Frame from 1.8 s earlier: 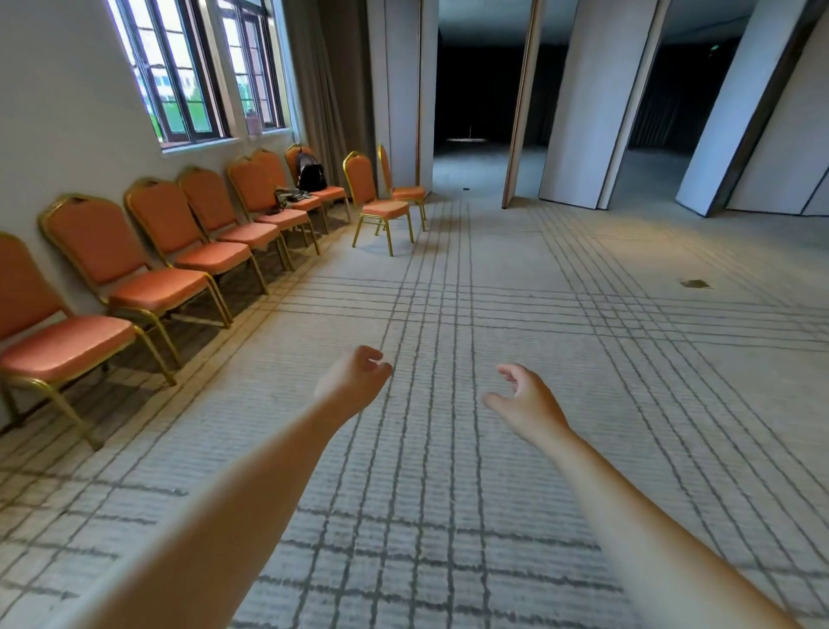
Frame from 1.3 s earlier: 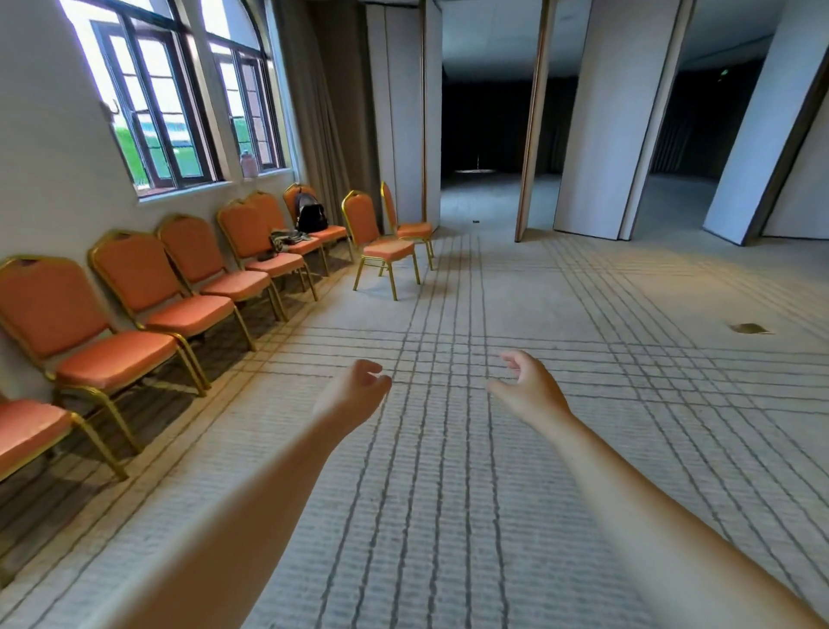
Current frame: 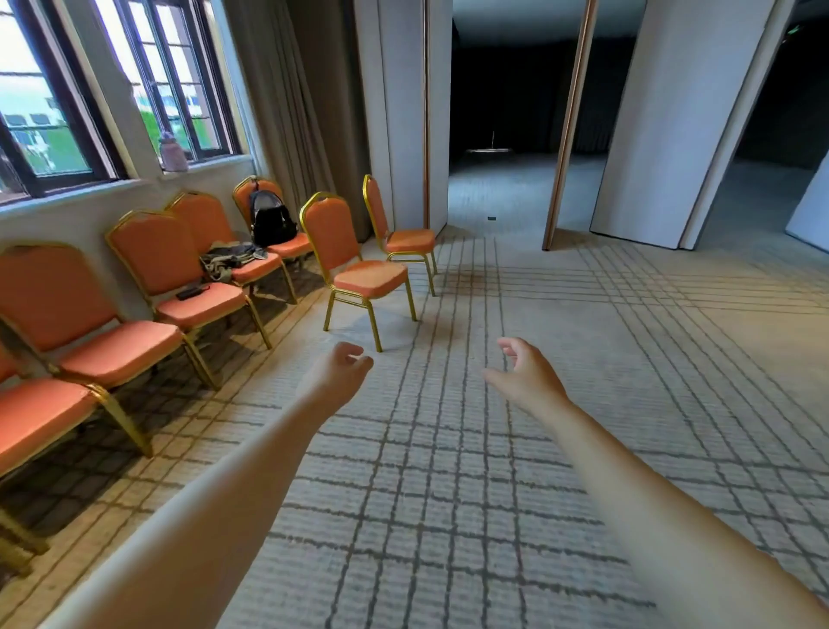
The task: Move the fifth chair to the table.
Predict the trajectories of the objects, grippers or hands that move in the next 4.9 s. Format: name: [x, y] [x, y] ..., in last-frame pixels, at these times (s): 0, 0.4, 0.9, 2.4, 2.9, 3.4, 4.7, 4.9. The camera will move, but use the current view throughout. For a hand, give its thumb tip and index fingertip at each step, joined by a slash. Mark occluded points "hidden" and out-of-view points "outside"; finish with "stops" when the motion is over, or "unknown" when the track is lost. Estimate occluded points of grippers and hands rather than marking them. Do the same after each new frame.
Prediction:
left hand: [370, 353]/[360, 348] [391, 285]/[382, 286] [403, 229]/[397, 232] [379, 200]/[375, 204] [370, 212]/[366, 218] [359, 220]/[357, 227] [379, 247]/[380, 252] [382, 257]/[384, 262]
right hand: [482, 367]/[496, 337] [464, 293]/[472, 276] [453, 237]/[461, 229] [398, 198]/[398, 197] [380, 205]/[375, 206] [363, 215]/[355, 217] [353, 242]/[345, 249] [352, 250]/[344, 256]

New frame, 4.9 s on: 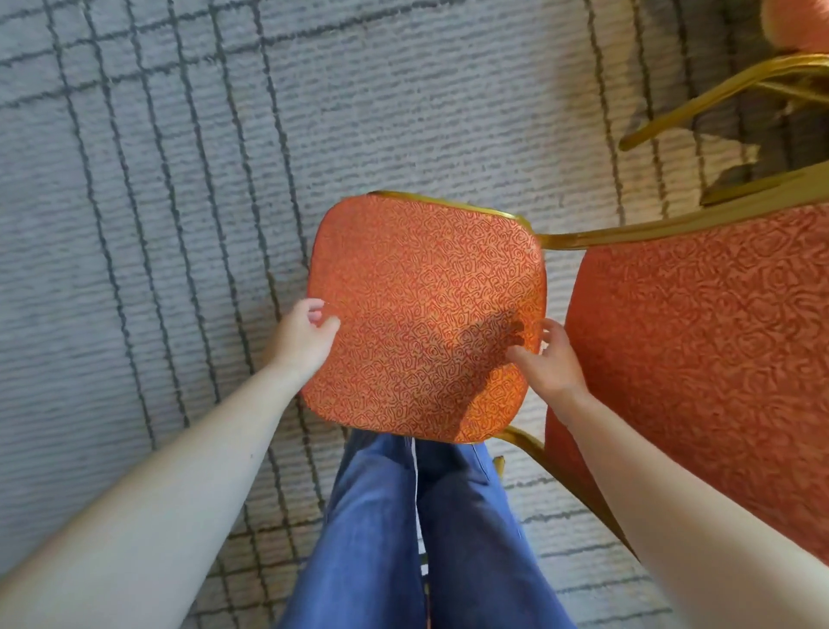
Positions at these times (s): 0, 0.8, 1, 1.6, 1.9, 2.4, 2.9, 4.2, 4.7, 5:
orange banquet chair with gold frame: [434, 315] [429, 304] [429, 299] [428, 299] [432, 294] [410, 251] [408, 300] outside outside outside
left hand: [335, 317]/[324, 304] [326, 286]/[316, 298] [328, 285]/[320, 298] [329, 280]/[320, 299] [319, 277]/[314, 294] [195, 206]/[209, 253] [39, 216]/[117, 282] outside outside unknown
right hand: [509, 350]/[533, 323] [498, 320]/[522, 321] [499, 320]/[511, 321] [499, 316]/[513, 323] [505, 312]/[515, 317] [541, 263]/[555, 279] [609, 287]/[591, 293] outside outside outside

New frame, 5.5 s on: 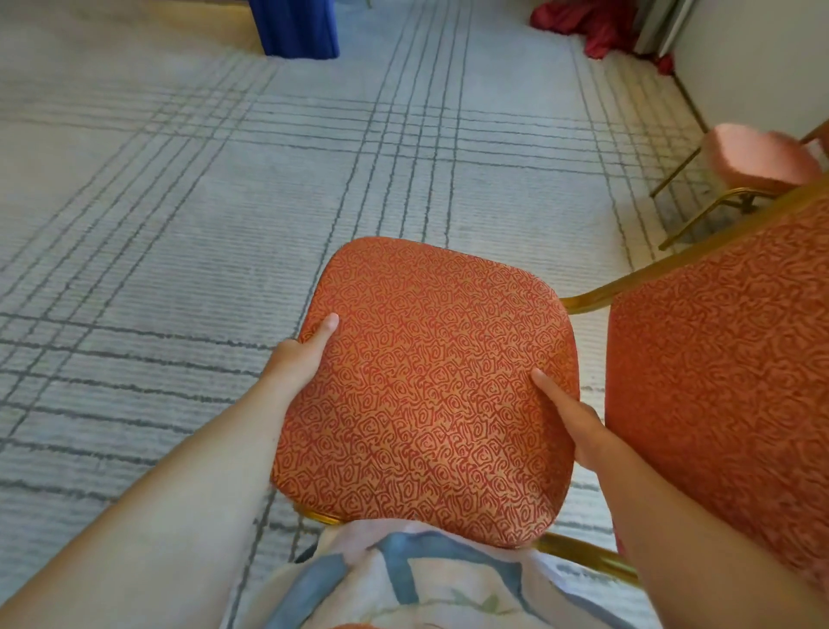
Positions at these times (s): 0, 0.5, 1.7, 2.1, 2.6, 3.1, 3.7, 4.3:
orange banquet chair with gold frame: [443, 385] [417, 221] [394, 29] [404, 4] outside outside outside outside
left hand: [333, 313]/[312, 352] [330, 149]/[313, 198] outside/[333, 14] outside outside outside outside outside
right hand: [528, 371]/[531, 388] [476, 190]/[484, 221] outside/[434, 32] outside/[441, 4] outside outside outside outside

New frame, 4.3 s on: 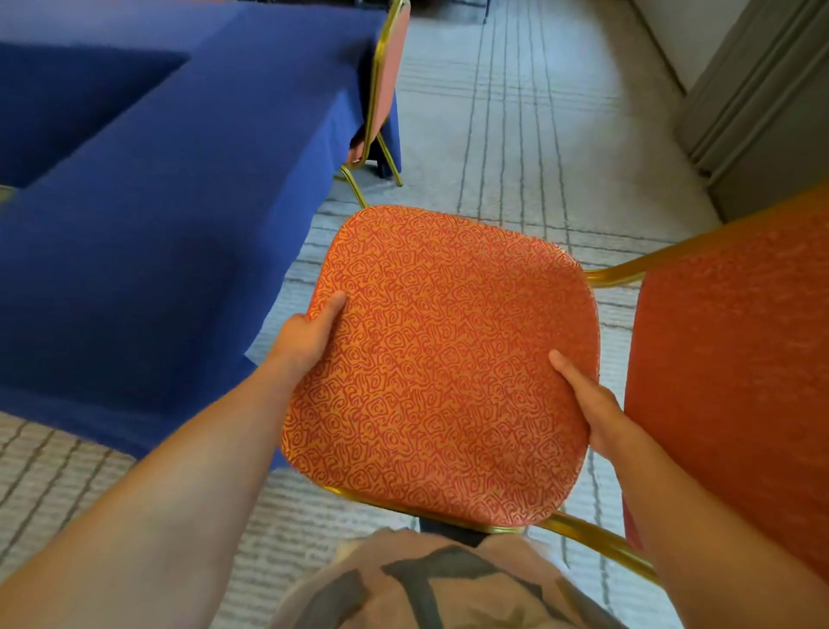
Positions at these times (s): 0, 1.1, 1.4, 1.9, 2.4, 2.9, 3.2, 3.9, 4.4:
orange banquet chair with gold frame: [460, 361] [443, 173] [431, 166] [430, 203] [432, 227] stops
left hand: [342, 288]/[324, 327] [379, 109]/[368, 153] [377, 112]/[365, 148] [382, 168]/[375, 192] [385, 201]/[379, 217] [400, 202]/[398, 202] [430, 182]/[423, 184] [464, 125]/[455, 135] [499, 103]/[487, 112]
right hand: [547, 355]/[545, 370] [491, 149]/[495, 170] [475, 142]/[481, 160] [464, 182]/[470, 195] [465, 212]/[471, 221] [463, 212]/[479, 210] [474, 183]/[482, 180] [508, 132]/[506, 122] [530, 111]/[521, 90]

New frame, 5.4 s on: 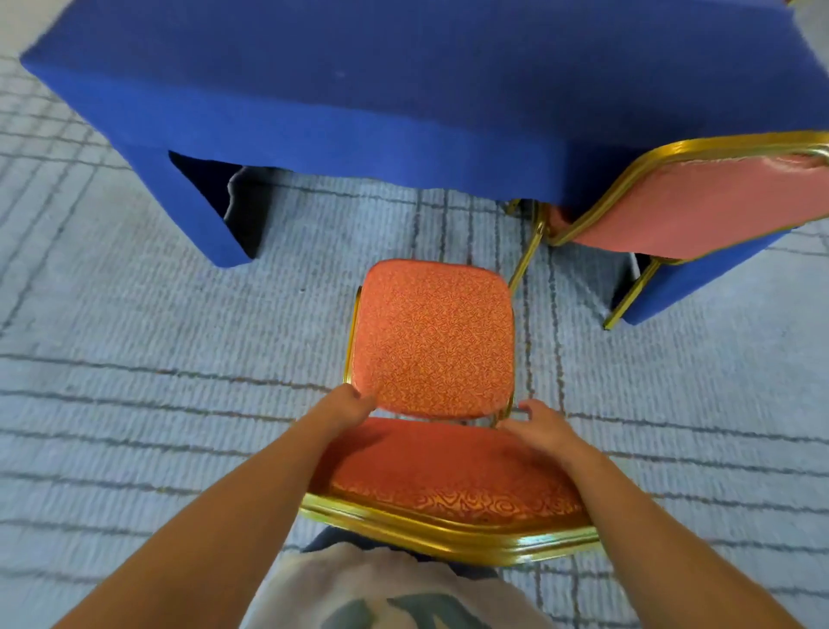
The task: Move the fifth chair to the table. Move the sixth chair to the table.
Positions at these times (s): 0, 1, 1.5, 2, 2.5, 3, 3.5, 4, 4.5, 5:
orange banquet chair with gold frame: [434, 344] [436, 327] [439, 305] [451, 228] [462, 199] [478, 206] [464, 201] [464, 201] [464, 201] hidden
left hand: [372, 401]/[362, 415] [383, 384]/[339, 411] [388, 349]/[343, 378] [404, 243]/[358, 276] [424, 176]/[388, 205] [437, 168]/[404, 190] [450, 138]/[428, 156] [426, 93]/[422, 109] [244, 107]/[239, 111] outside
right hand: [497, 426]/[512, 415] [500, 394]/[531, 428] [514, 359]/[546, 400] [516, 261]/[538, 303] [525, 192]/[538, 224] [537, 183]/[546, 204] [521, 142]/[525, 152] [487, 91]/[486, 93] [346, 80]/[342, 65] outside

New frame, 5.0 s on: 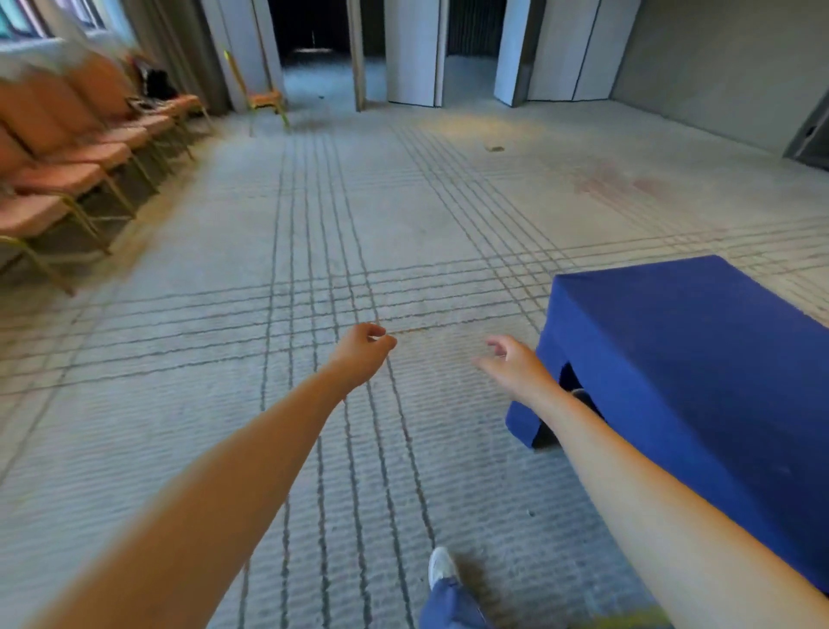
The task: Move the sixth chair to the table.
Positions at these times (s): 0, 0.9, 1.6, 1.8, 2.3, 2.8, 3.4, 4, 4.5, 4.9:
left hand: [392, 334]/[382, 330] [308, 187]/[301, 191] [290, 126]/[285, 128] [292, 109]/[287, 111] [285, 100]/[281, 101] [287, 92]/[284, 93] [297, 80]/[294, 81] [297, 66]/[294, 68] [301, 57]/[298, 59] [296, 55]/[293, 57]
right hand: [471, 354]/[483, 338] [364, 187]/[372, 184] [331, 127]/[339, 128] [333, 112]/[339, 112] [318, 100]/[324, 100] [317, 89]/[322, 90] [321, 75]/[324, 76] [315, 63]/[319, 64] [316, 54]/[320, 53] [308, 51]/[311, 49]

